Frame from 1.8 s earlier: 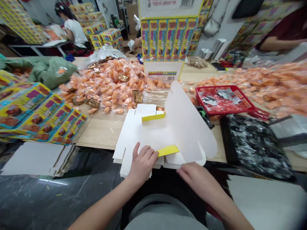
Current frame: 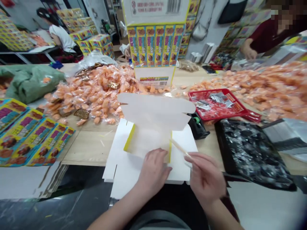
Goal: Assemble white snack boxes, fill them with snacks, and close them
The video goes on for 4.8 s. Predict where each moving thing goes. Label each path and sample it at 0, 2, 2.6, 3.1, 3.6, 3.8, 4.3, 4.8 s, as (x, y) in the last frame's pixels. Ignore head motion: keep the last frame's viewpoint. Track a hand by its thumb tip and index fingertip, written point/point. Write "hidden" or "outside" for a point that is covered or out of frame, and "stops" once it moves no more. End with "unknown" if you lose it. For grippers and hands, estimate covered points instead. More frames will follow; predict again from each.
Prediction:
white and yellow snack box: (150, 137) (147, 147) (149, 145) (148, 146) (148, 148) (150, 148) (150, 147) (152, 146)
wrapped wooden skewers: (179, 148) (153, 152) (153, 152) (153, 152) (153, 152) (153, 152) (153, 152) hidden
foil tray: hidden hidden hidden hidden outside outside outside (202, 166)
left hand: (166, 164)/(167, 152) (156, 168)/(157, 170) (158, 168)/(159, 167) (157, 169)/(158, 167) (164, 174)/(163, 165) (166, 176)/(164, 165) (165, 175)/(164, 166) (193, 184)/(201, 179)
right hand: (195, 163)/(198, 159) (203, 112)/(200, 109) (185, 142)/(183, 141) (280, 124)/(287, 126) (298, 132)/(296, 135) (306, 134)/(297, 136) (306, 129)/(302, 133) (232, 164)/(220, 155)

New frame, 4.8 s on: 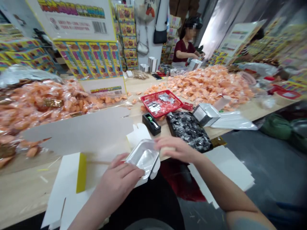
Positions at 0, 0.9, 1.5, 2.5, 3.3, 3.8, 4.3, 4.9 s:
foil tray: (143, 158) (94, 168) (94, 168) (94, 168) (99, 168) (101, 164) stops
wrapped orange snack: hidden hidden (19, 177) (132, 156) (105, 166) stops
gold sachet: (1, 151) (1, 151) (1, 151) outside (107, 173) (105, 177) stops
wrapped orange snack: hidden hidden hidden hidden hidden hidden (110, 124) (102, 123)
left hand: (136, 177)/(142, 170) (81, 172)/(83, 164) outside/(0, 175) outside (85, 175)/(79, 158) (83, 174)/(73, 161) (58, 159)/(63, 159) (97, 115)/(101, 115)
right hand: (164, 147)/(158, 143) (121, 160)/(120, 156) (128, 147)/(125, 145) (123, 147)/(127, 142) (100, 158)/(96, 152) (126, 153)/(123, 144) (139, 106)/(139, 107) (114, 109)/(117, 110)

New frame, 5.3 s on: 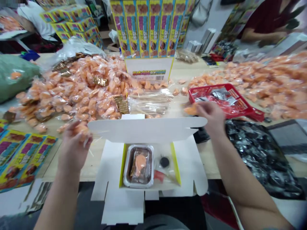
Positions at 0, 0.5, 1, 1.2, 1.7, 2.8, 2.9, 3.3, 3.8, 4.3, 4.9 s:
white and yellow snack box: (150, 160) (150, 160) (150, 160) (150, 160) (150, 162) (146, 150) (146, 150) (148, 152) (147, 154) (146, 163) (142, 161)
wrapped orange snack: (82, 131) (135, 169) (141, 157) (142, 160) (141, 161) hidden hidden hidden hidden hidden hidden
wrapped orange snack: (191, 110) (163, 162) (161, 168) (162, 168) (161, 164) hidden hidden hidden hidden hidden hidden
left hand: (88, 132)/(82, 122) (134, 189)/(129, 158) (151, 189)/(146, 166) (140, 177)/(138, 158) (122, 152)/(126, 144) (131, 155)/(125, 141) (132, 155)/(127, 141) (109, 152)/(115, 145) (103, 154)/(111, 133) (117, 194)/(123, 180) (148, 161)/(175, 151)
right hand: (197, 107)/(196, 106) (163, 169)/(159, 160) (166, 167)/(167, 156) (177, 181)/(172, 173) (180, 159)/(176, 148) (172, 129)/(170, 131) (173, 134)/(172, 137) (172, 159)/(172, 145) (167, 161)/(170, 149) (176, 153)/(174, 147) (213, 132)/(211, 132)

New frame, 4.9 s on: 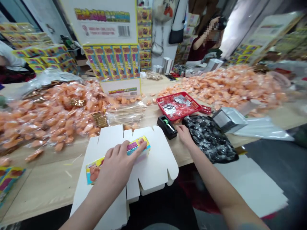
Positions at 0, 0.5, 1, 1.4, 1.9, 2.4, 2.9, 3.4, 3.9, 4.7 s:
white and yellow snack box: (119, 160) (118, 161) (121, 160) (121, 159) (122, 159) (123, 155) (129, 155) (122, 157) (123, 157) (5, 146)
white and yellow snack box: (130, 167) (130, 167) (130, 167) (130, 167) (130, 167) (130, 167) (130, 167) (130, 167) (130, 167) (136, 170)
left hand: (123, 157)/(142, 143) (127, 157)/(141, 143) (128, 160)/(135, 155) (129, 162)/(138, 151) (138, 156)/(136, 145) (116, 163)/(115, 147) (102, 174)/(111, 168) (100, 178)/(104, 175) (98, 184)/(107, 170) outside
right hand: (176, 127)/(176, 128) (177, 133)/(177, 134) (153, 152)/(151, 138) (141, 154)/(144, 136) (166, 144)/(170, 135) (177, 129)/(177, 130) (163, 150)/(160, 145) (119, 173)/(115, 169) (107, 171)/(123, 147) (110, 222)/(105, 202)

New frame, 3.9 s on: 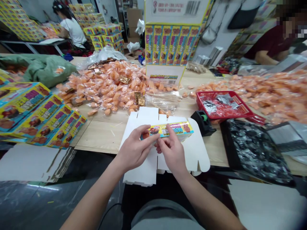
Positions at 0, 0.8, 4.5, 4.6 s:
white and yellow snack box: (167, 132) (98, 94) hidden hidden
white and yellow snack box: (163, 148) (170, 148) (180, 145) (181, 142)
left hand: (148, 144)/(158, 136) (87, 114)/(68, 96) (160, 127)/(158, 126) (160, 127)/(158, 125)
right hand: (158, 137)/(166, 125) (147, 176)/(144, 161) unknown

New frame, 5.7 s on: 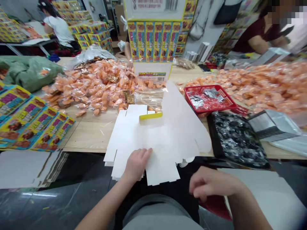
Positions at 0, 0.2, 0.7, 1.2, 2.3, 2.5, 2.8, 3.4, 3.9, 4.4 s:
white and yellow snack box: (162, 135) (163, 135) (158, 130) (159, 130) (131, 125) (147, 129) (149, 125) (152, 133) (162, 127) (162, 127)
wrapped wooden skewers: hidden hidden hidden hidden (152, 98) (210, 87) (150, 127) (167, 133) stops
foil tray: hidden hidden hidden hidden hidden hidden hidden (282, 115) (243, 111) (147, 130)
left hand: (145, 154)/(149, 149) (149, 178)/(155, 155) (146, 145)/(144, 139) (149, 151)/(146, 151) (151, 144)/(150, 137) (163, 151)/(165, 139) (152, 150)/(156, 144) (144, 153)/(149, 149) (161, 150)/(163, 135) (153, 143)/(154, 142)
right hand: (186, 182)/(185, 183) (180, 146)/(177, 151) (171, 145)/(171, 142) (158, 149)/(155, 150) (163, 101)/(162, 102) (201, 100)/(201, 94) (161, 135)/(156, 133) (277, 116)/(279, 116) (265, 126)/(256, 126) (239, 137)/(237, 137)

